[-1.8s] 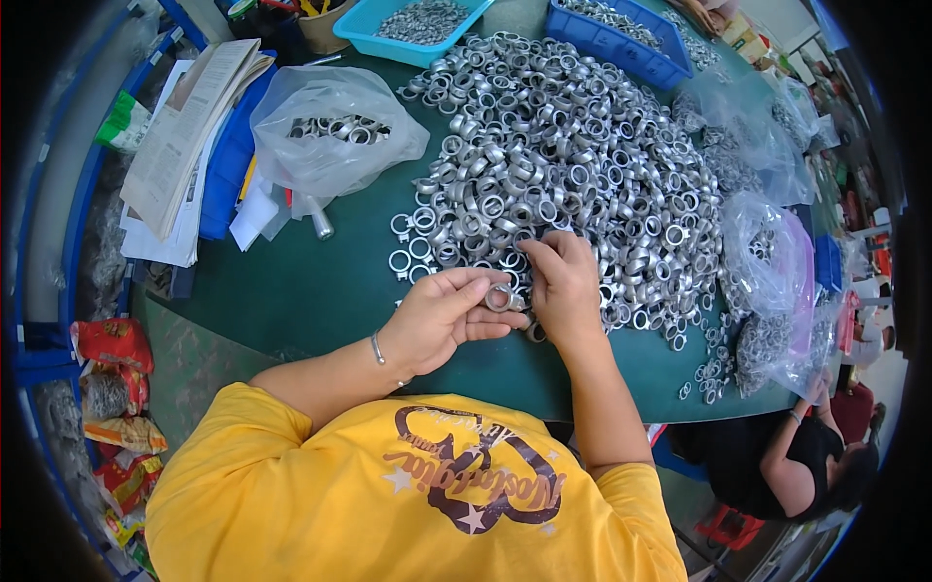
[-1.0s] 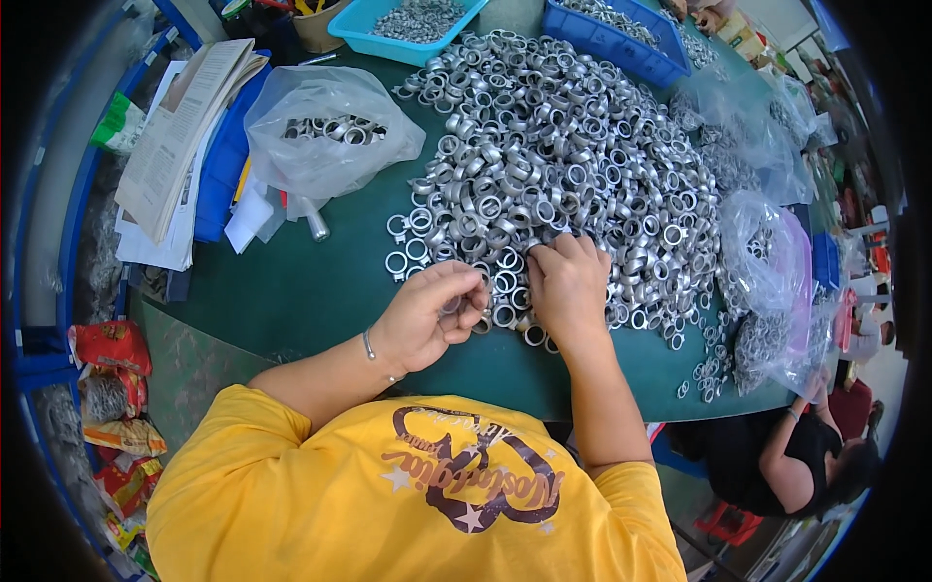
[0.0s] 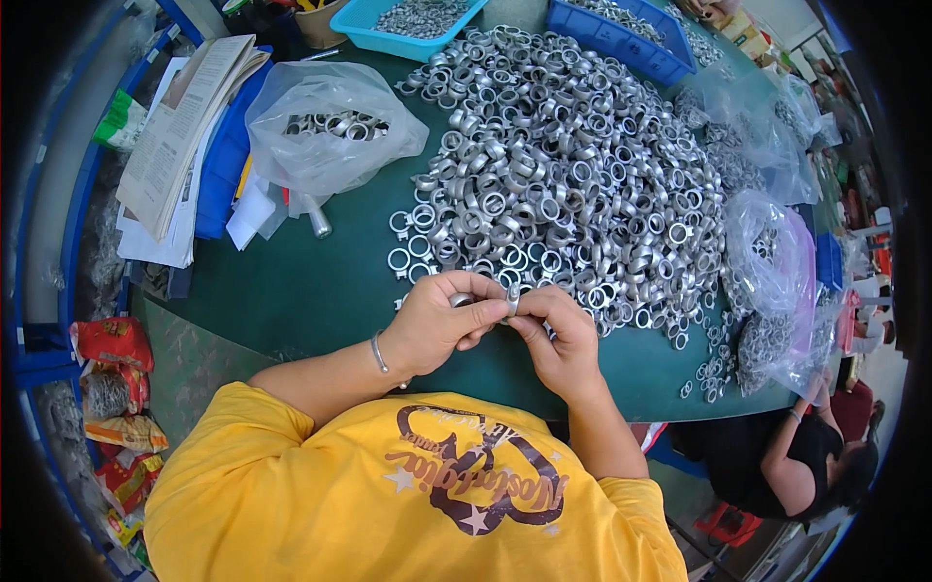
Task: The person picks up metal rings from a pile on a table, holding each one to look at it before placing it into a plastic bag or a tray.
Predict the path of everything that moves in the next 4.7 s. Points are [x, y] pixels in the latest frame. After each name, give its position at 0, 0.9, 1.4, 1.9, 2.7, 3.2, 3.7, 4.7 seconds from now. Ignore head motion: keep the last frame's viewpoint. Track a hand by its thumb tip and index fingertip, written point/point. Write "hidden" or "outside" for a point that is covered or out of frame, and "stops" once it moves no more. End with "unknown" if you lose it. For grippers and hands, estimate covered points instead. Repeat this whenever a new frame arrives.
silver metal ring: [513, 301] [530, 311] [493, 316] hidden hidden hidden hidden hidden
silver metal ring: hidden hidden hidden [512, 259] [519, 308] [529, 310] [525, 312] hidden
left hand: [501, 302]/[506, 300] [502, 316]/[504, 312] [493, 295]/[501, 299] [492, 290]/[498, 289] [503, 323]/[508, 316] [502, 321]/[503, 315] [503, 321]/[503, 317] [488, 310]/[485, 307]
right hand: [515, 317]/[518, 310] [539, 330]/[549, 293] [521, 233]/[526, 221] [521, 276]/[528, 274] [544, 298]/[535, 288] [543, 320]/[532, 288] [540, 322]/[537, 290] [545, 270]/[551, 264]

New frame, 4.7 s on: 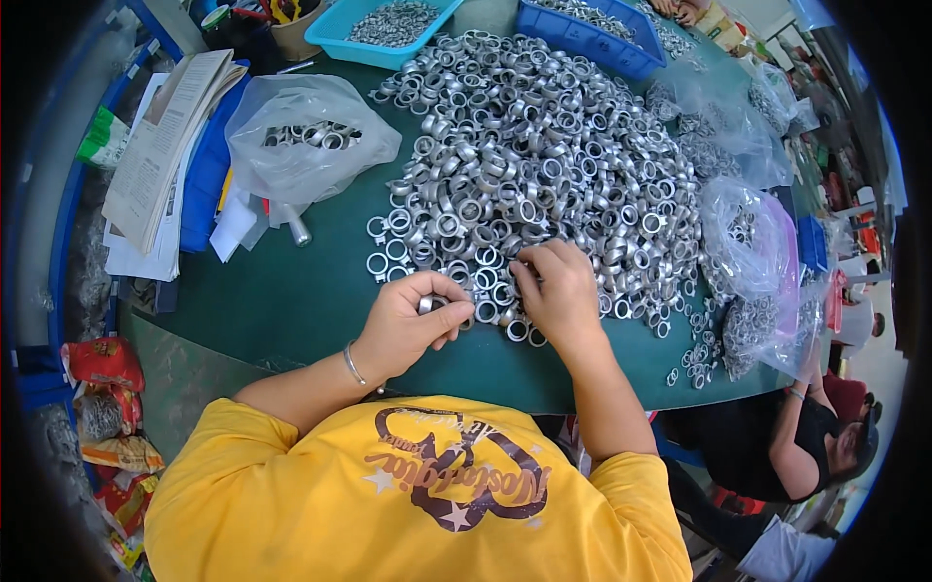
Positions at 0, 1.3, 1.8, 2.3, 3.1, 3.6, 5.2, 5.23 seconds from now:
silver metal ring: [427, 304] [443, 314] [439, 304] [335, 182] hidden hidden hidden hidden
silver metal ring: hidden [496, 307] [503, 304] [351, 165] hidden hidden hidden hidden
silver metal ring: hidden hidden hidden hidden [485, 290] [495, 308] [498, 294] [498, 294]
left hand: [467, 308]/[464, 305] [482, 317]/[484, 308] [478, 302]/[482, 308] [371, 159]/[383, 154] [483, 304]/[480, 295] [485, 324]/[484, 312] [486, 310]/[488, 299] [486, 312]/[488, 301]
right hand: [522, 267]/[527, 261] [513, 302]/[502, 287] [499, 325]/[507, 293] [492, 251]/[499, 246] [491, 307]/[500, 300] [516, 293]/[497, 285] [511, 301]/[512, 290] [516, 295]/[515, 284]

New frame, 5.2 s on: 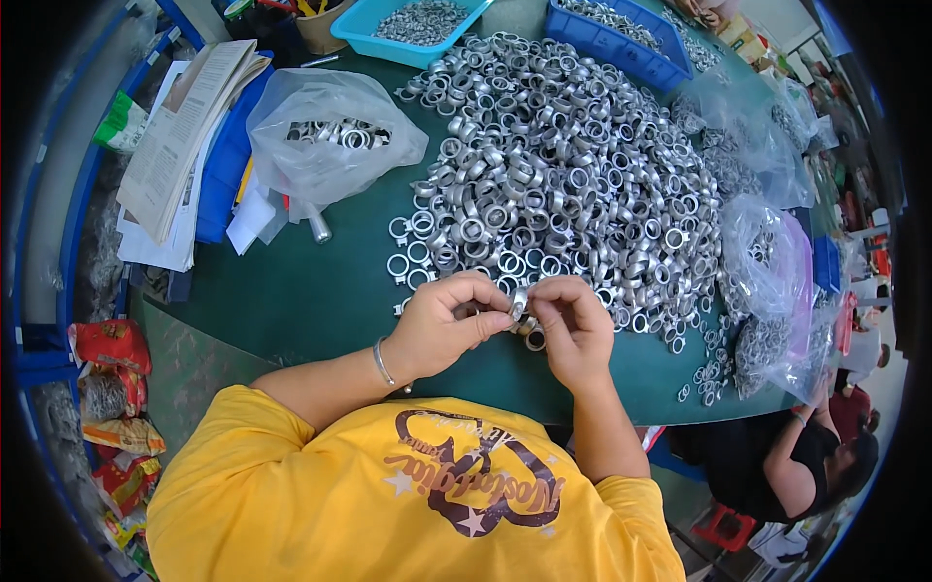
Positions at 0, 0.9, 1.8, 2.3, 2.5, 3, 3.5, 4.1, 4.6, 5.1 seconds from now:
silver metal ring: [518, 303] [529, 308] [467, 305] [467, 305] [467, 314] [469, 324] [464, 320] [456, 312] [457, 314] [468, 306]
silver metal ring: hidden hidden [535, 263] [516, 299] [517, 309] [520, 318] [513, 316] [789, 248] hidden hidden
right hand: [536, 304]/[536, 293] [542, 323]/[544, 290] [542, 267]/[545, 258] [523, 315]/[524, 306] [538, 308]/[537, 293] [535, 308]/[517, 298] [526, 315]/[513, 297] [783, 253]/[788, 254] [541, 238]/[544, 228] [515, 309]/[531, 297]

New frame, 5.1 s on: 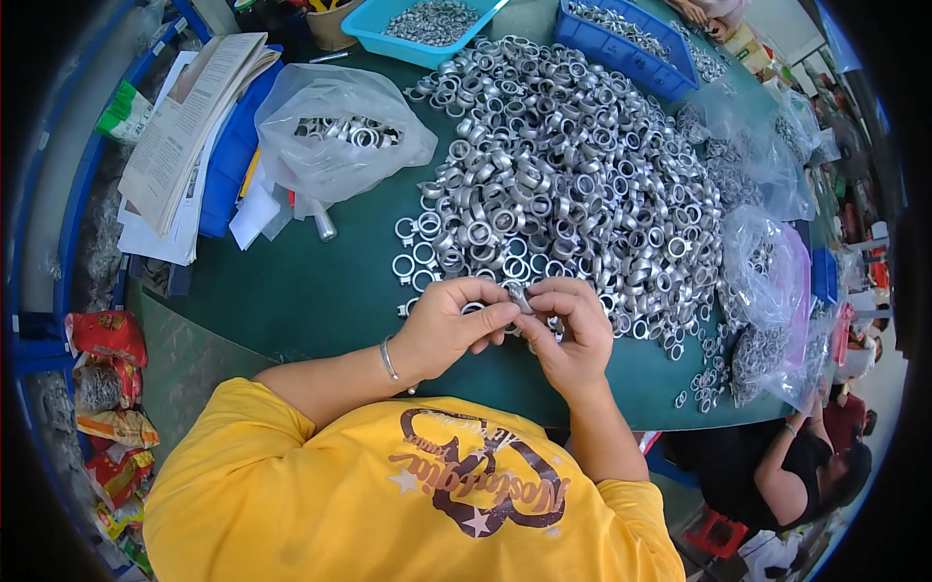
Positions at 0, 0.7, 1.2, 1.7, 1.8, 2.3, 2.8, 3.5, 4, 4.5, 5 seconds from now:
silver metal ring: [473, 308] [471, 328] [457, 322] [461, 325] [458, 322] [482, 325] [480, 327] [478, 330] [483, 365] [488, 354] [486, 339]
silver metal ring: [520, 298] [520, 318] [662, 309] hidden hidden hidden hidden hidden hidden hidden hidden
silver metal ring: hidden hidden hidden hidden hidden [557, 308] [530, 328] [539, 336] [512, 346] [507, 350] [500, 339]
left hand: [511, 308]/[516, 309] [507, 334]/[510, 326] [492, 327]/[491, 316] [495, 332]/[494, 322] [494, 331]/[493, 322] [514, 332]/[518, 326] [518, 338]/[520, 331] [512, 338]/[514, 337] [510, 341]/[526, 345] [521, 328]/[527, 333] [524, 354]/[523, 345]
right hand: [520, 313]/[536, 301] [544, 307]/[521, 297] [660, 286]/[668, 278] [652, 286]/[651, 260] [643, 288]/[645, 262] [561, 326]/[565, 319] [531, 343]/[538, 334] [547, 355]/[557, 323] [591, 307]/[590, 296] [548, 347]/[555, 340] [558, 332]/[553, 323]

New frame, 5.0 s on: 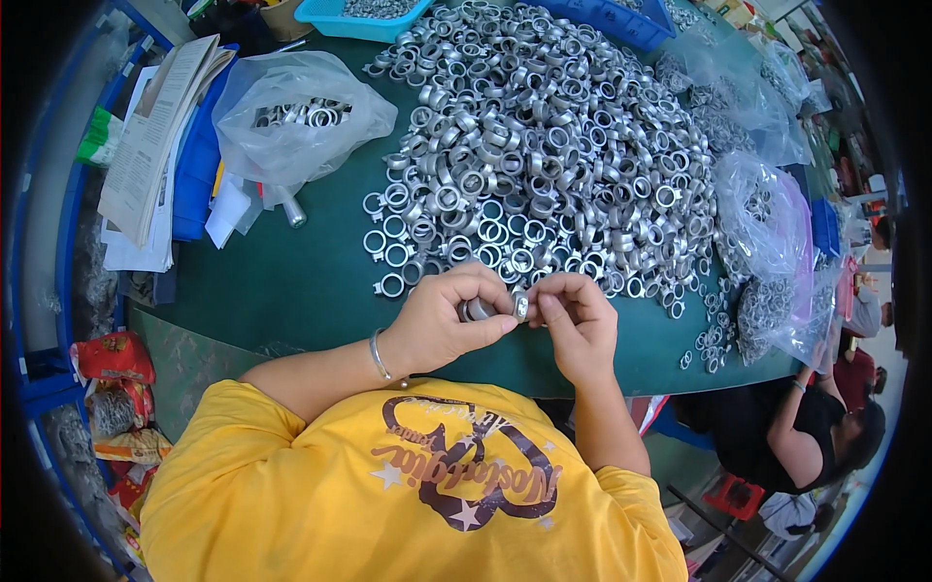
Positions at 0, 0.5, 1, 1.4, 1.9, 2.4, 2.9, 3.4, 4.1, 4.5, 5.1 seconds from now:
silver metal ring: [466, 310] [462, 325] [347, 174] hidden hidden hidden hidden hidden hidden hidden hidden
silver metal ring: [521, 307] [538, 305] [361, 120] hidden hidden hidden hidden hidden hidden hidden hidden
silver metal ring: hidden hidden hidden hidden [522, 283] [528, 305] [485, 310] [475, 303] [477, 321] [485, 333] [476, 328]
silver metal ring: hidden hidden hidden hidden hidden hidden hidden [547, 296] [529, 322] [538, 319] hidden
left hand: [508, 322]/[506, 314] [487, 299]/[499, 296] [354, 123]/[363, 104] [300, 76]/[291, 59] [511, 298]/[516, 287] [512, 312]/[514, 304] [489, 277]/[511, 299] [510, 310]/[512, 309] [513, 336]/[517, 328] [509, 311]/[511, 317] [509, 316]/[511, 320]
right hand: [544, 296]/[537, 287] [548, 324]/[555, 288] [560, 266]/[557, 253] [554, 269]/[560, 263] [529, 303]/[533, 298] [541, 301]/[531, 277] [572, 301]/[583, 295] [543, 311]/[550, 303] [548, 311]/[529, 301] [546, 342]/[559, 312] [551, 281]/[554, 266]

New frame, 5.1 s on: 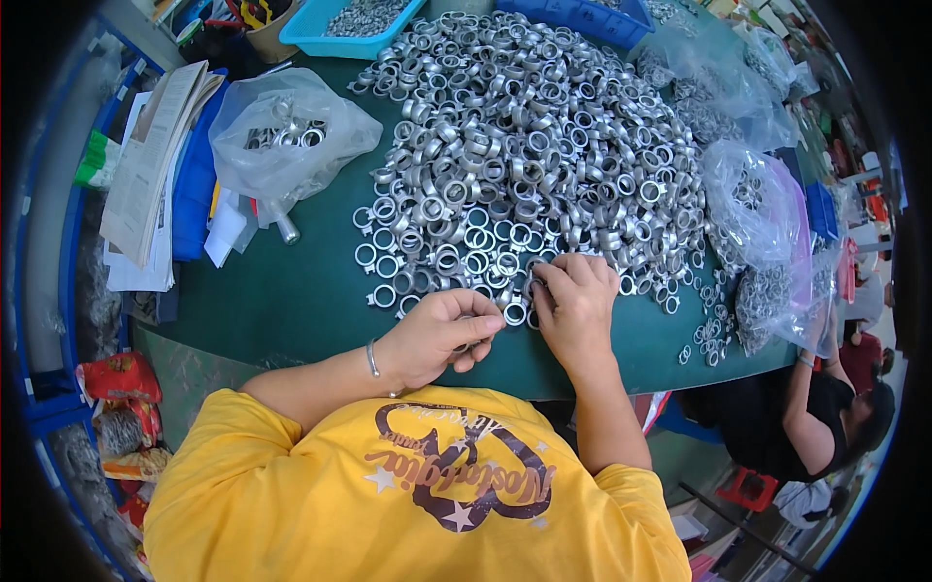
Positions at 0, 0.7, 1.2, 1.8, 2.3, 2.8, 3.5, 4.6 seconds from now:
silver metal ring: [467, 333] [456, 328] [468, 333] [483, 362] [490, 288] [483, 294] [482, 296] [469, 302]
silver metal ring: hidden [511, 313] [533, 329] [492, 347] hidden hidden hidden hidden
silver metal ring: hidden hidden hidden hidden [533, 285] [535, 278] [525, 290] [617, 289]
left hand: [498, 320]/[501, 324] [502, 332]/[502, 323] [503, 338]/[501, 327] [517, 318]/[515, 324] [530, 301]/[526, 286] [521, 299]/[520, 287] [528, 310]/[514, 290] [489, 251]/[488, 254]
right hand: [540, 283]/[542, 269] [534, 302]/[526, 282] [542, 341]/[537, 309] [549, 270]/[559, 266] [545, 276]/[547, 268] [536, 301]/[562, 260] [528, 304]/[550, 287] [597, 273]/[599, 266]

